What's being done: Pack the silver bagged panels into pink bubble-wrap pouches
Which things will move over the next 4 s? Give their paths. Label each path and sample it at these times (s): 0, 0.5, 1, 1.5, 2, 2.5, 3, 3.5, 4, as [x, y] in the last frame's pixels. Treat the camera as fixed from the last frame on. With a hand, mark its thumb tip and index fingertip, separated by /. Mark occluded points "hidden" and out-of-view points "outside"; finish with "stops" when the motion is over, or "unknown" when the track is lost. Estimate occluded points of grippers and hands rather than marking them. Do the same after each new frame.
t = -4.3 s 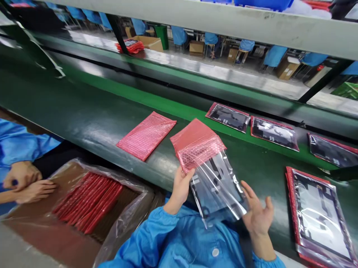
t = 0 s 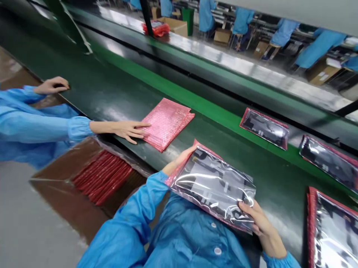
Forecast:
silver bagged panel: [215, 186] [256, 190] [249, 194] [244, 206] [233, 199] [235, 185] [242, 188] [225, 193] [211, 221]
pink bubble-wrap pouch: [182, 165] [199, 139] [197, 139] [188, 147] [191, 149] [192, 145] [203, 146] [202, 144] [212, 157]
right hand: [238, 199]/[239, 205] [273, 209]/[274, 218] [270, 205]/[268, 205] [275, 215]/[272, 217] [259, 198]/[256, 197] [258, 183]/[251, 184] [264, 194]/[259, 193] [255, 209]/[244, 201] [235, 181]/[230, 184]

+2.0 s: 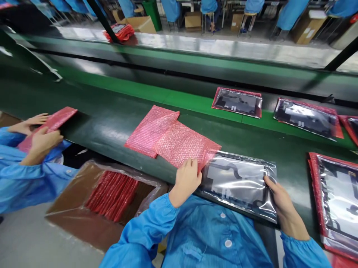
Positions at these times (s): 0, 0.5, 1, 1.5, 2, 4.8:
silver bagged panel: [238, 184] [238, 169] [245, 171] [227, 181] [219, 210] hidden
pink bubble-wrap pouch: [186, 147] [187, 143] [196, 142] [194, 140] [207, 150] [152, 135]
left hand: [197, 169]/[198, 166] [195, 177]/[194, 182] [206, 179]/[208, 186] [197, 162]/[197, 160] [208, 171]/[201, 161] [127, 146]/[122, 142]
right hand: [262, 177]/[259, 176] [259, 163]/[254, 165] [267, 172]/[262, 172] [259, 188]/[249, 183] [233, 168]/[231, 171] [168, 139]/[170, 140]

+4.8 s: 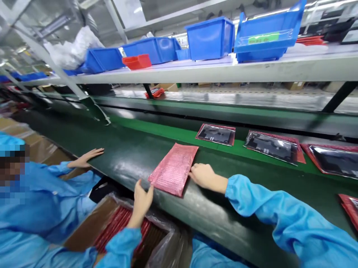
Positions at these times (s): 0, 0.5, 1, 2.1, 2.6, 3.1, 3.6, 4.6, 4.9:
silver bagged panel: [216, 134] [213, 135] [209, 145] [309, 222] [304, 226] [276, 232] [264, 216] [254, 206] [254, 204]
pink bubble-wrap pouch: [200, 131] [197, 131] [207, 154] [217, 180] [212, 178] [205, 179] [201, 173] [195, 180] [199, 175]
left hand: [155, 178]/[150, 174] [189, 211]/[192, 200] [200, 205]/[200, 197] [201, 190]/[193, 180] [226, 200]/[225, 205] [227, 194]/[227, 196] [219, 199]/[218, 197] [208, 211]/[206, 210] [208, 212]/[206, 217]
right hand: [190, 172]/[191, 174] [223, 139]/[226, 142] [215, 150]/[218, 157] outside outside [311, 234]/[306, 240] [290, 209]/[286, 214] [278, 199]/[269, 198] [282, 200]/[270, 197]

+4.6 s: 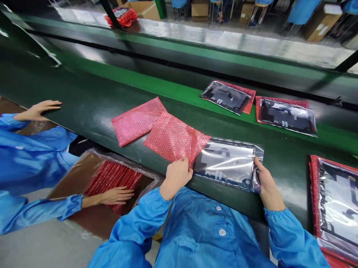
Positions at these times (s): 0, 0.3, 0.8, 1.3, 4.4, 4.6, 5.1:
silver bagged panel: [228, 164] [229, 162] [237, 164] [214, 198] hidden hidden hidden
pink bubble-wrap pouch: [176, 140] [180, 136] [189, 136] [204, 134] [147, 125] stops
silver bagged panel: [226, 97] [226, 97] [226, 97] [226, 97] [191, 91] [192, 104] [224, 173]
pink bubble-wrap pouch: [249, 100] [249, 100] [249, 100] [249, 100] [209, 94] [213, 105] [247, 159]
left hand: [187, 167]/[185, 166] [186, 167]/[184, 171] [208, 173]/[207, 180] [200, 165]/[199, 159] [167, 166]/[171, 157] [171, 164]/[174, 158] [205, 148]/[205, 153]
right hand: [250, 158]/[243, 157] [254, 158]/[244, 156] [256, 164]/[248, 162] [252, 179]/[248, 166] [188, 98]/[190, 101] [193, 107]/[196, 115] [242, 191]/[245, 211]

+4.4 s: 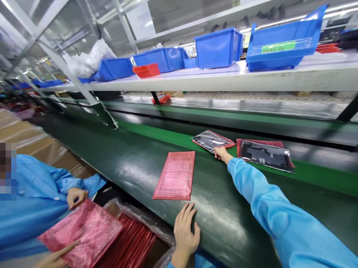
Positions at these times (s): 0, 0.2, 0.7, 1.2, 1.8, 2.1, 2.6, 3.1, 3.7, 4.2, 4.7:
silver bagged panel: [211, 141] [214, 153] [267, 240] [279, 233] [326, 266] [318, 258] outside outside [289, 243] [293, 239] [271, 250]
pink bubble-wrap pouch: [228, 143] [235, 153] [290, 219] [231, 206] [225, 191] [228, 189] [222, 185] stops
left hand: [194, 224]/[198, 211] [199, 221]/[201, 213] [236, 201]/[235, 207] [225, 186]/[221, 195] [226, 232]/[212, 247] [239, 236]/[232, 242] [235, 204]/[236, 211] [234, 209]/[236, 209] [225, 221]/[223, 222] [237, 228]/[239, 238] [232, 214]/[228, 209]
right hand: [211, 148]/[212, 150] [217, 156]/[220, 163] outside [328, 260]/outside outside outside outside [343, 267]/outside [324, 243]/[309, 238] [329, 245]/[309, 236] [325, 257]/[305, 253]

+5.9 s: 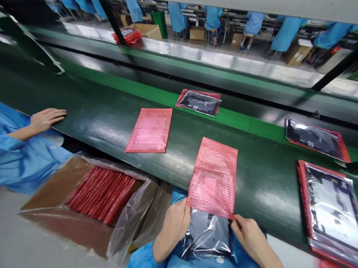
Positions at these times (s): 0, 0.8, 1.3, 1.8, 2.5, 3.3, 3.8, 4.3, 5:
silver bagged panel: [207, 232] [230, 198] hidden hidden hidden hidden hidden hidden hidden
pink bubble-wrap pouch: [214, 177] [227, 201] [171, 134] [141, 136] stops
silver bagged panel: [199, 103] [199, 103] [199, 103] [199, 103] [179, 101] [222, 157] [256, 176] [267, 194] [249, 199]
pink bubble-wrap pouch: [182, 97] [182, 97] [182, 97] [182, 97] [166, 96] [235, 143] [197, 153] [195, 145] [193, 142]
left hand: [188, 199]/[192, 209] [180, 198]/[154, 228] [121, 135]/[140, 138] [143, 160]/[141, 174] [165, 163]/[166, 173] [195, 139]/[196, 142] [176, 125]/[176, 130] [203, 169]/[203, 160] [197, 160]/[199, 161]

